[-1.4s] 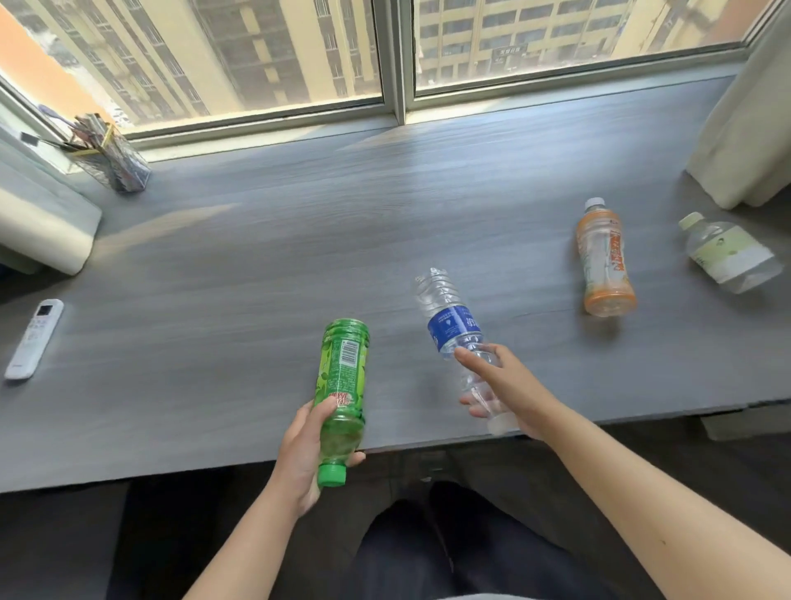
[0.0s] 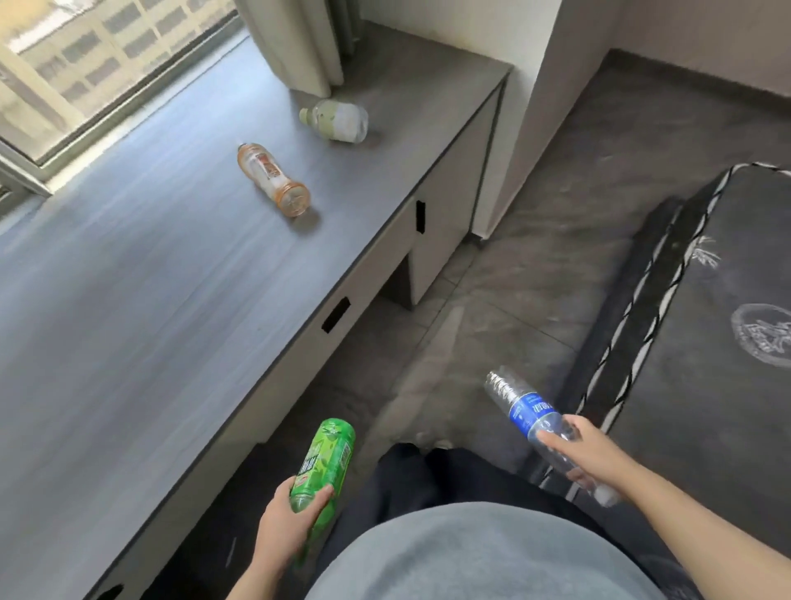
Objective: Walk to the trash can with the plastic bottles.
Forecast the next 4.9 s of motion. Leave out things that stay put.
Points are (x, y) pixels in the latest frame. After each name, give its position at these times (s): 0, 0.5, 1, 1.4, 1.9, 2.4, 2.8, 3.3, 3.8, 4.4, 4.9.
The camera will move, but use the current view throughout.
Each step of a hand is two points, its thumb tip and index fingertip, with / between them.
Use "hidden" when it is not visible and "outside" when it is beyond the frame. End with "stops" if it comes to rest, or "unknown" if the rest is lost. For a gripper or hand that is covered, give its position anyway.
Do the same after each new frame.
green plastic bottle: (320, 476) (360, 389) (423, 327) (434, 280) (528, 175) (555, 143) (601, 87) (650, 39) (659, 10) outside outside
clear water bottle with blue label: (545, 429) (598, 484) (654, 453) (672, 374) (708, 331) (770, 199) (782, 178) outside outside outside outside
left hand: (331, 488)/(300, 478) (367, 400)/(342, 381) (434, 337)/(406, 321) (444, 286)/(413, 279) (539, 177)/(512, 173) (567, 147)/(536, 146) (612, 88)/(587, 91) (661, 37)/(635, 42) (674, 7)/(642, 17) outside outside
right hand: (536, 433)/(547, 426) (589, 486)/(610, 483) (642, 451)/(655, 457) (664, 369)/(671, 380) (703, 321)/(713, 347) (767, 186)/(772, 207) (776, 168)/(781, 192) outside outside outside outside

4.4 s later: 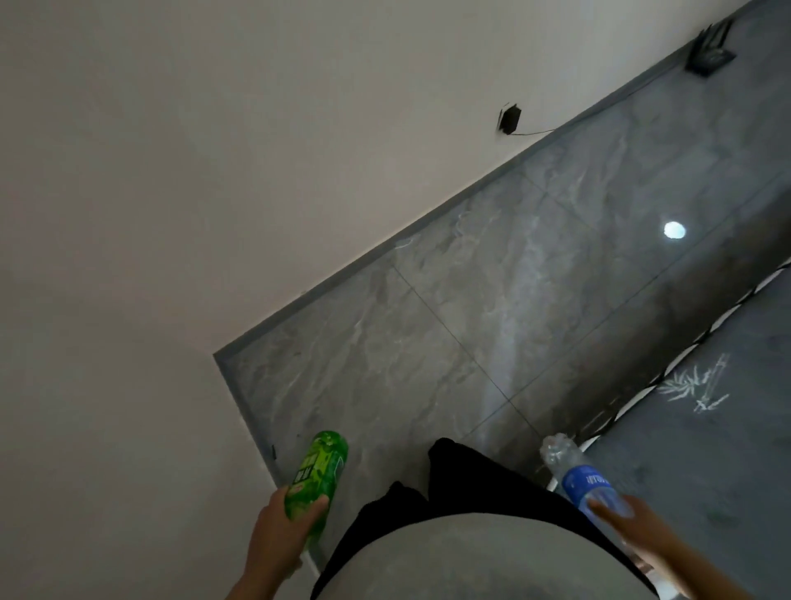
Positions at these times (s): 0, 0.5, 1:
green plastic bottle: (313, 484) (310, 379) (381, 232)
clear water bottle with blue label: (597, 501) (561, 396) (561, 395)
left hand: (328, 496)/(300, 487) (323, 390)/(312, 380) (385, 242)/(378, 235)
right hand: (594, 516)/(604, 529) (552, 392)/(565, 406) (544, 380)/(557, 415)

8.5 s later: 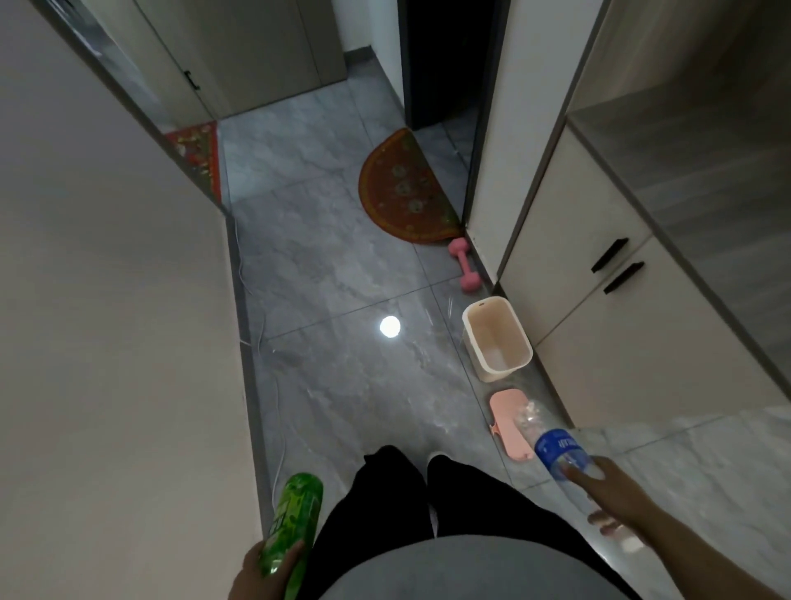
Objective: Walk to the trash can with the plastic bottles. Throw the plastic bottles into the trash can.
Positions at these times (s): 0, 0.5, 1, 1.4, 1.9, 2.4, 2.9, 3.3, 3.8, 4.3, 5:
green plastic bottle: hidden hidden (372, 299) (434, 289) (465, 304) (497, 339) (495, 355) (497, 349) stops
clear water bottle with blue label: hidden hidden (529, 416) (508, 367) (477, 354) (483, 365) (491, 360) (494, 354) (484, 345) stops

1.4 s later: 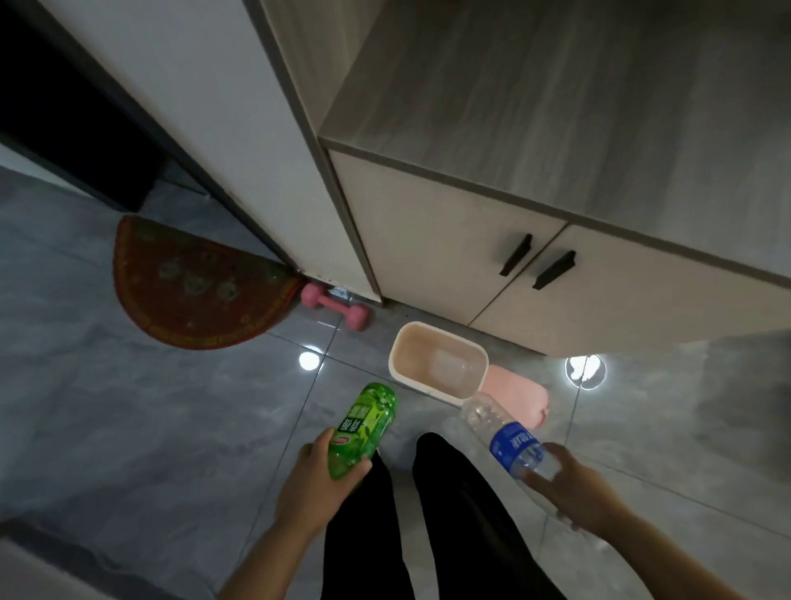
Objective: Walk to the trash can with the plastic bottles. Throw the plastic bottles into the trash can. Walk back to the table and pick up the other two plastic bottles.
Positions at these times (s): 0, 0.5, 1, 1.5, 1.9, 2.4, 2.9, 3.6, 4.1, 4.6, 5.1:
green plastic bottle: (358, 433) (389, 380) (436, 357) stops
clear water bottle with blue label: (525, 459) (464, 441) (463, 417) (459, 395) (454, 383) (431, 374) stops
left hand: (369, 461)/(334, 428) (384, 391)/(371, 364) (425, 368)/(436, 341) (430, 369)/(442, 352) (425, 352)/(435, 336) (427, 355)/(431, 343) (421, 353)/(425, 346) (412, 382)/(412, 391) (410, 437)/(408, 452) (381, 477)/(371, 496) (344, 478)/(329, 499)
right hand: (516, 471)/(538, 451) (447, 444)/(474, 433) (449, 423)/(474, 404) (448, 403)/(468, 378) (446, 394)/(464, 371) (431, 376)/(440, 361) (439, 374)/(444, 362) (479, 414)/(471, 411) (531, 505)/(515, 498) outside outside

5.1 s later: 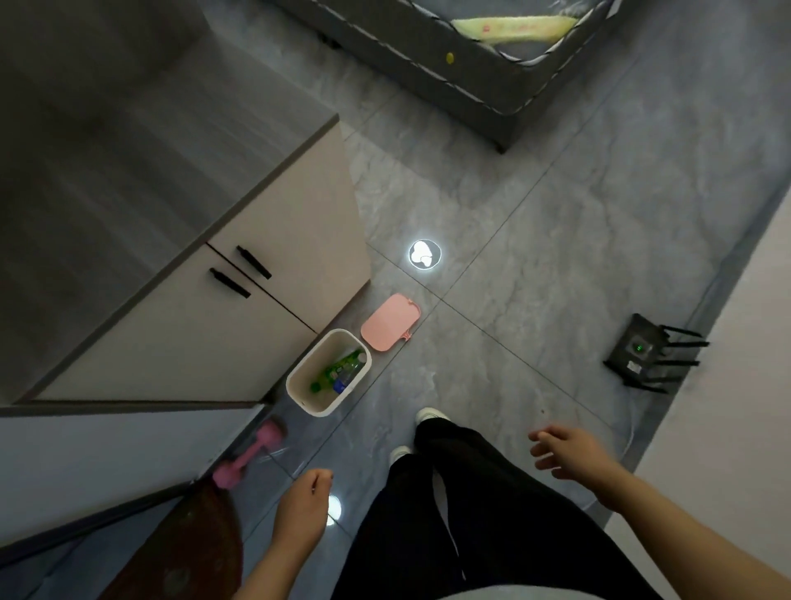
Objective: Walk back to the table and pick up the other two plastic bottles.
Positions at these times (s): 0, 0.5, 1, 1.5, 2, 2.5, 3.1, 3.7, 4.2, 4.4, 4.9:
left hand: (324, 476)/(332, 494) (363, 463)/(373, 475) (409, 422)/(416, 442) (480, 280)/(486, 294) (558, 212)/(562, 223) (604, 118)/(607, 129) (704, 35)/(695, 50) outside outside unknown
right hand: (541, 434)/(528, 438) (643, 505)/(622, 508) (701, 480)/(684, 481) (725, 467)/(708, 466) outside outside outside outside outside outside outside

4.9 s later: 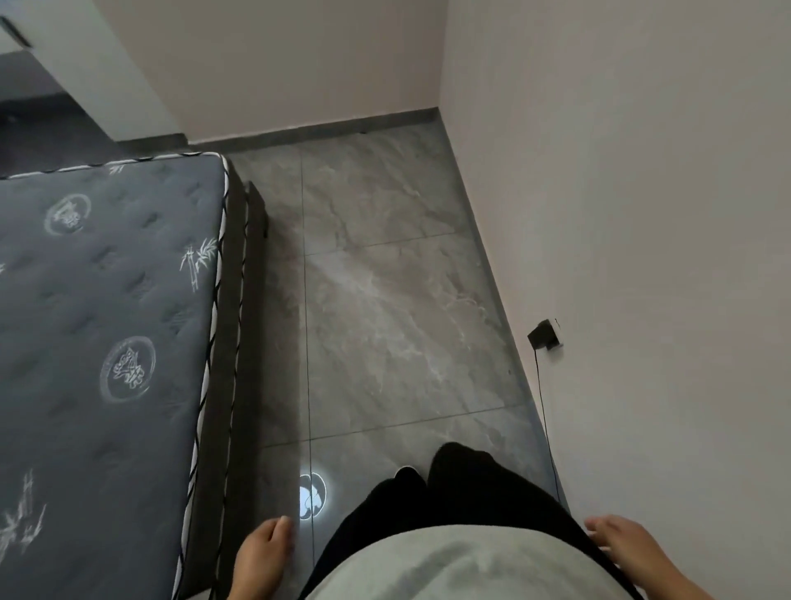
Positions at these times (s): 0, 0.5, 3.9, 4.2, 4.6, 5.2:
left hand: (290, 518)/(304, 528) (302, 360)/(313, 365) unknown
right hand: (601, 535)/(596, 553) (542, 331)/(533, 341) unknown

